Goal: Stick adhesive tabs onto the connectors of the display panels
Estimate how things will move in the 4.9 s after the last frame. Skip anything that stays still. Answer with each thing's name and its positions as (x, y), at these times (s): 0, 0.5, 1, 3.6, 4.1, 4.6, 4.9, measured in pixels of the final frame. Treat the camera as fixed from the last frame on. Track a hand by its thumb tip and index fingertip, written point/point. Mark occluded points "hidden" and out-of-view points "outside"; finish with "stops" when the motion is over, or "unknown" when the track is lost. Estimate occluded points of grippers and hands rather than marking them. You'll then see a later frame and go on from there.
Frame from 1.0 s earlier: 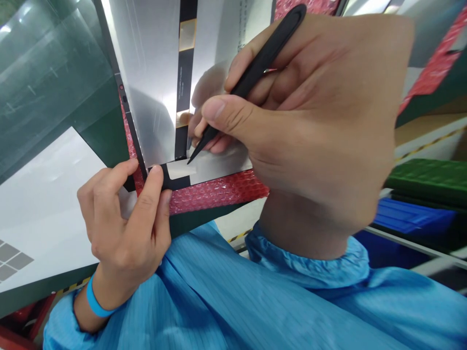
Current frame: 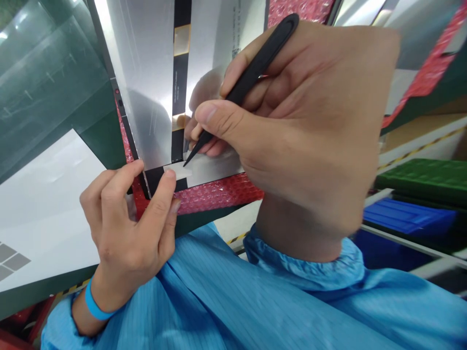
black tweezers: (242, 88) (246, 88) (291, 77) hidden hidden hidden hidden
left hand: (164, 201)/(171, 176) (160, 198)/(167, 172) (202, 202)/(195, 158) unknown
right hand: (181, 106)/(229, 116) (186, 105)/(237, 126) (240, 76)/(275, 86) unknown

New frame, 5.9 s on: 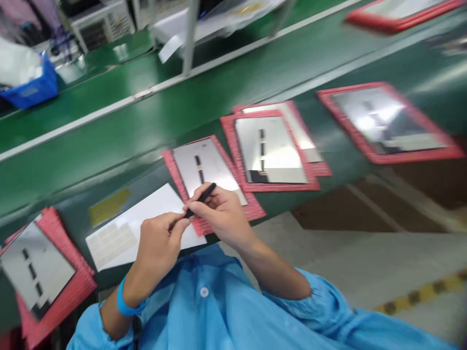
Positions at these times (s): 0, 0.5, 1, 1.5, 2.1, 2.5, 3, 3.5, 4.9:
black tweezers: (200, 200) (143, 202) (143, 181) (140, 179) (139, 180) (201, 159) (233, 174) (237, 172) (237, 174)
yellow adhesive tab: hidden hidden hidden hidden (132, 198) (187, 180) (214, 193) (219, 191) (220, 195)
left hand: (184, 220)/(190, 223) (135, 237)/(126, 224) (131, 222)/(128, 211) (134, 209)/(131, 196) (134, 208)/(131, 195) (133, 202)/(128, 192) (205, 210)/(208, 196) (204, 212)/(207, 195) (208, 212)/(219, 199)
right hand: (184, 203)/(190, 203) (132, 205)/(141, 202) (135, 182)/(141, 181) (130, 180)/(141, 179) (128, 179)/(139, 180) (192, 155)/(203, 156) (220, 170)/(233, 176) (222, 171)/(237, 176) (224, 171)/(238, 178)

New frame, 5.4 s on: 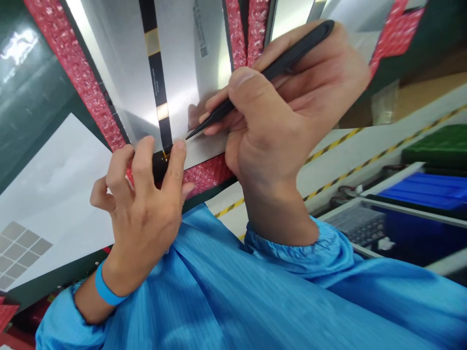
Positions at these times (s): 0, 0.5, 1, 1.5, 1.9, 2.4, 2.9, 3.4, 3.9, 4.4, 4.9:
black tweezers: (260, 79) (218, 119) outside outside outside outside outside (210, 80) (203, 93) (205, 88) (207, 87)
yellow adhesive tab: (166, 154) (174, 171) (174, 171) (174, 171) (174, 171) (174, 171) (174, 171) (174, 171) hidden hidden hidden
grey adhesive tab: hidden hidden (22, 251) (22, 251) (22, 251) (24, 250) (6, 266) (172, 152) (170, 165) (172, 162) (173, 162)
left hand: (180, 183)/(182, 146) (90, 246)/(77, 224) (63, 247)/(15, 238) (64, 246)/(17, 235) (65, 246)/(19, 235) (65, 246)/(18, 234) (60, 249)/(15, 233) (71, 249)/(39, 231) (159, 190)/(157, 170) (163, 191)/(158, 171) (163, 192)/(158, 171)
right hand: (230, 72)/(259, 81) (170, 105)/(209, 126) outside outside outside outside outside (179, 79)/(217, 65) (160, 102)/(194, 94) (166, 106)/(196, 100) (178, 106)/(200, 109)

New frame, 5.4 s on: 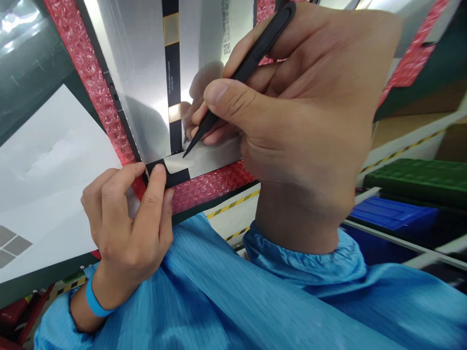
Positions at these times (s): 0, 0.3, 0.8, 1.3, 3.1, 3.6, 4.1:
black tweezers: (239, 78) (240, 77) (247, 74) (302, 58) hidden hidden (291, 135)
display panel on pink bubble wrap: (182, 60) (182, 60) (182, 60) (182, 60) (40, 203) outside hidden
grey adhesive tab: (178, 162) (180, 161) (176, 163) (162, 169) outside stops
left hand: (164, 197)/(165, 171) (171, 198)/(173, 160) (178, 199)/(173, 161) (200, 200)/(187, 152) outside outside unknown
right hand: (196, 94)/(226, 98) (194, 95)/(224, 101) (193, 85)/(233, 101) (250, 62)/(290, 62) unknown

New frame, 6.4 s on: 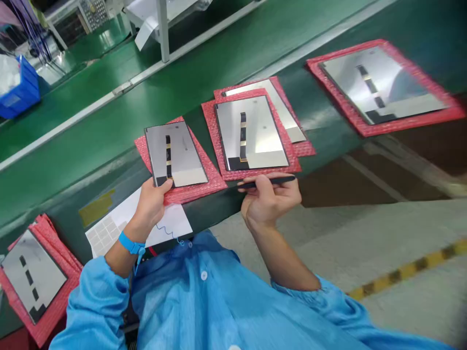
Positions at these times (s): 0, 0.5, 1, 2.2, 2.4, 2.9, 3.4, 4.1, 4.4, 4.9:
black tweezers: (266, 182) (164, 181) (125, 177) (118, 177) (117, 179) (182, 149) (201, 156) (199, 154) (200, 153) (210, 153)
display panel on pink bubble wrap: (176, 156) (189, 154) stops
yellow adhesive tab: hidden hidden (123, 195) (121, 196) (118, 197) (173, 171) (188, 178) (188, 173) (188, 172) (189, 184)
left hand: (176, 173)/(175, 176) (151, 238)/(150, 225) (125, 204)/(117, 194) (127, 205)/(120, 195) (127, 206)/(119, 195) (124, 204)/(122, 192) (181, 198)/(183, 185) (183, 200)/(182, 185) (187, 199)/(185, 183) (198, 200)/(194, 181)
right hand: (258, 173)/(262, 180) (153, 179)/(164, 178) (114, 177)/(125, 174) (108, 182)/(120, 178) (105, 181)/(120, 179) (171, 149)/(187, 146) (190, 156)/(203, 157) (192, 152)/(204, 158) (191, 154)/(203, 159) (198, 152)/(208, 155)

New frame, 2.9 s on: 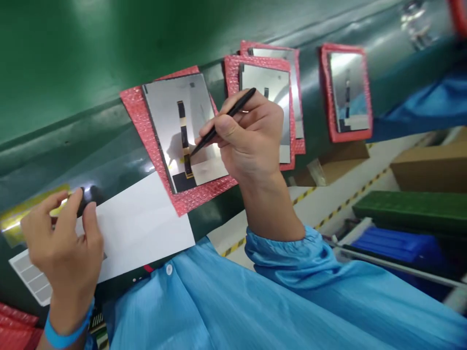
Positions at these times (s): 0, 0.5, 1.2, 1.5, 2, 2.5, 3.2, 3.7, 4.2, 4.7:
black tweezers: (223, 122) (234, 139) (240, 136) (241, 135) (243, 135) (186, 175) (104, 233) (102, 244) (256, 131) (223, 138)
yellow adhesive tab: (185, 157) (199, 170) (209, 164) (211, 163) (188, 174) (194, 181) (194, 181) (194, 181) (194, 181) hidden
grey adhesive tab: hidden hidden hidden hidden hidden hidden (107, 253) (102, 263) (219, 159) (196, 175)
left hand: (91, 210)/(84, 188) (182, 195)/(188, 177) (183, 198)/(187, 178) (189, 197)/(190, 175) (201, 196)/(198, 172) (161, 236)/(144, 215) (117, 257)/(87, 236) (116, 257)/(87, 234) (154, 228)/(150, 207) (184, 193)/(184, 175)
right hand: (214, 118)/(221, 117) (221, 136)/(229, 140) (240, 130)/(234, 142) (234, 134)/(237, 145) (224, 131)/(237, 138) unknown

